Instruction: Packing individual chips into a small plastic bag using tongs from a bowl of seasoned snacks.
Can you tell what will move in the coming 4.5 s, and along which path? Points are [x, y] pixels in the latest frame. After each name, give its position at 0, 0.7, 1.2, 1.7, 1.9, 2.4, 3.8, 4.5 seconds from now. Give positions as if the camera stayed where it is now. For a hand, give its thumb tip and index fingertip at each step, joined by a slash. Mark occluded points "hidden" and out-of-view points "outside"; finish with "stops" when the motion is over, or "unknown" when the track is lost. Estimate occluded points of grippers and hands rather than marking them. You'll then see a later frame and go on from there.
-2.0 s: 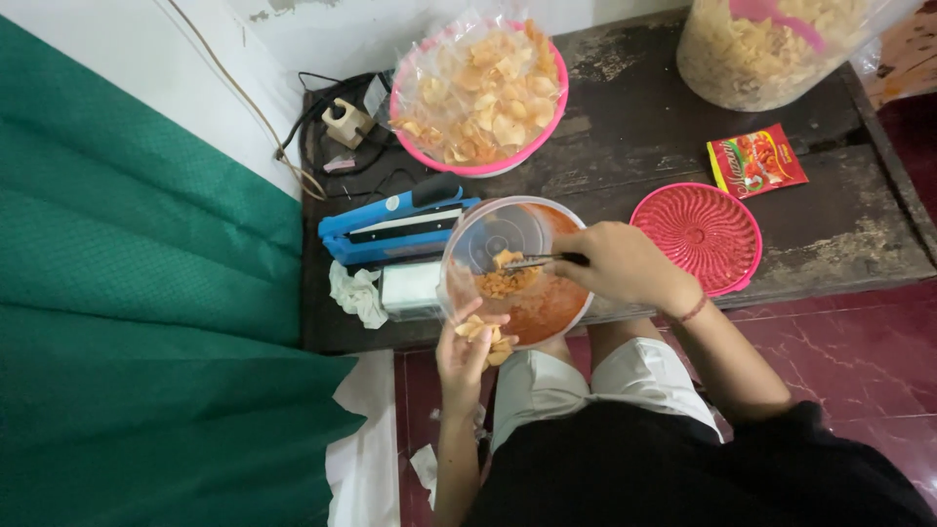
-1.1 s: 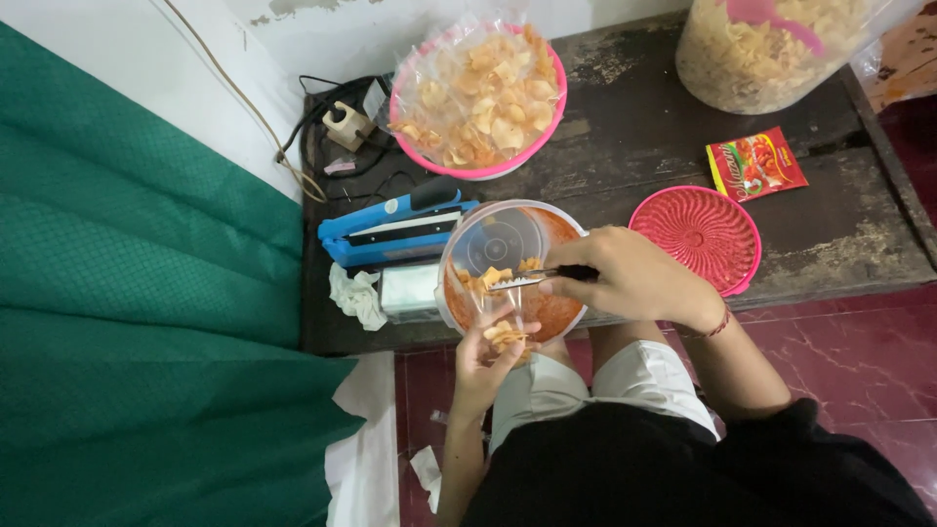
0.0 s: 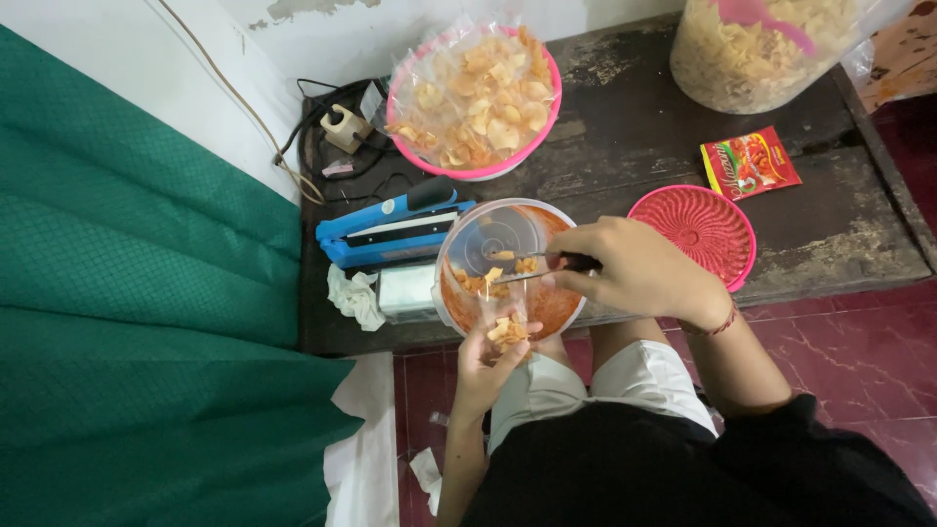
metal tongs with black handle: [545, 265] [548, 262] [529, 244] hidden hidden hidden hidden hidden
small clear plastic bag of chips: [505, 321] [500, 324] [483, 324] [455, 333] [453, 325] [463, 320] [452, 329] [449, 331]
clear plastic tub with orange seasoning: [511, 272] [511, 272] [511, 272] [526, 275] [534, 268] [537, 250] [529, 263] [528, 266]
left hand: [524, 343]/[512, 302] [524, 340]/[508, 301] [502, 339]/[482, 306] [491, 351]/[447, 307] [496, 355]/[443, 307] [496, 328]/[453, 294] [487, 324]/[451, 302] [481, 323]/[445, 300]
right hand: [554, 282]/[563, 273] [566, 277]/[563, 252] [548, 245]/[541, 224] [541, 268]/[542, 272] [530, 275]/[541, 268] [533, 267]/[538, 270] [529, 278]/[538, 273] [528, 276]/[540, 267]

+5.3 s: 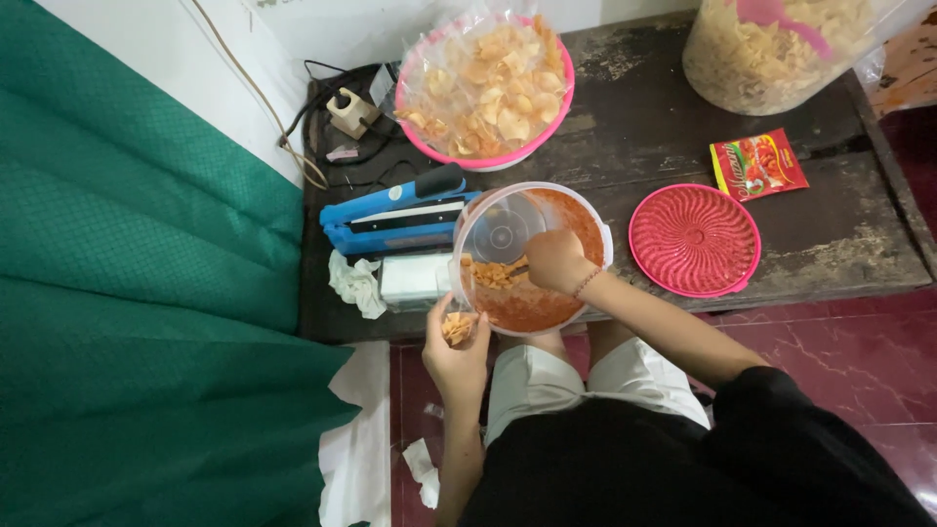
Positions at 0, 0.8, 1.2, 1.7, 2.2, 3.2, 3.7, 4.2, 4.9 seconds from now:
metal tongs with black handle: [523, 269] [564, 253] [561, 261] [570, 273] [568, 270] [539, 266] [532, 265] [548, 250] [584, 257]
small clear plastic bag of chips: [457, 319] [502, 309] [509, 313] [505, 310] [501, 308] [476, 303] [481, 303] [479, 304] [516, 302]
left hand: [485, 314]/[448, 287] [538, 320]/[511, 281] [542, 321]/[521, 279] [539, 322]/[517, 283] [535, 322]/[512, 284] [503, 310]/[481, 281] [506, 308]/[486, 281] [506, 312]/[479, 281] [534, 312]/[524, 270]
right hand: [540, 264]/[547, 262] [584, 264]/[568, 255] [579, 273]/[570, 271] [583, 290]/[578, 275] [581, 287]/[565, 261] [551, 270]/[557, 258] [550, 265]/[552, 259] [561, 262]/[564, 254] [597, 282]/[584, 255]

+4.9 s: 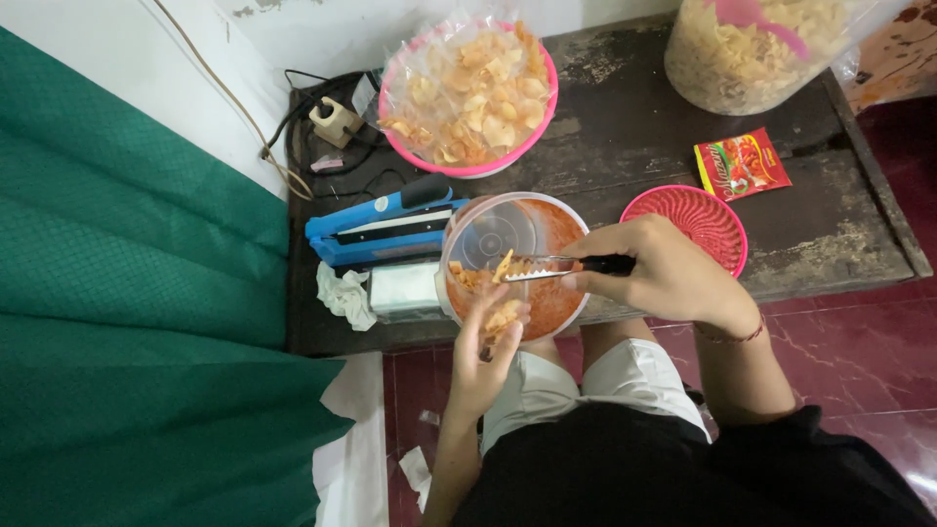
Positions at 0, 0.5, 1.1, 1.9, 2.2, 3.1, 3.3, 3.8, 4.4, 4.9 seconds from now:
metal tongs with black handle: [564, 266] [567, 267] [523, 266] hidden hidden [524, 253] [535, 238] [530, 253] stops
small clear plastic bag of chips: [499, 312] [501, 312] [452, 310] [439, 314] [439, 314] [441, 316] [454, 320] [487, 310] stops
left hand: [517, 322]/[506, 280] [518, 325]/[507, 282] [466, 319]/[443, 284] [454, 318]/[432, 295] [456, 319]/[433, 293] [459, 328]/[435, 295] [472, 336]/[452, 292] [508, 340]/[494, 285] [513, 338]/[499, 282] [515, 338]/[500, 280]
right hand: [577, 291]/[563, 264] [577, 295]/[565, 260] [538, 275]/[545, 261] [526, 272]/[532, 271] [527, 261]/[530, 268] [542, 264]/[536, 253] [549, 254]/[536, 238] [538, 268]/[519, 258] [538, 270]/[523, 270] [537, 269]/[526, 273]

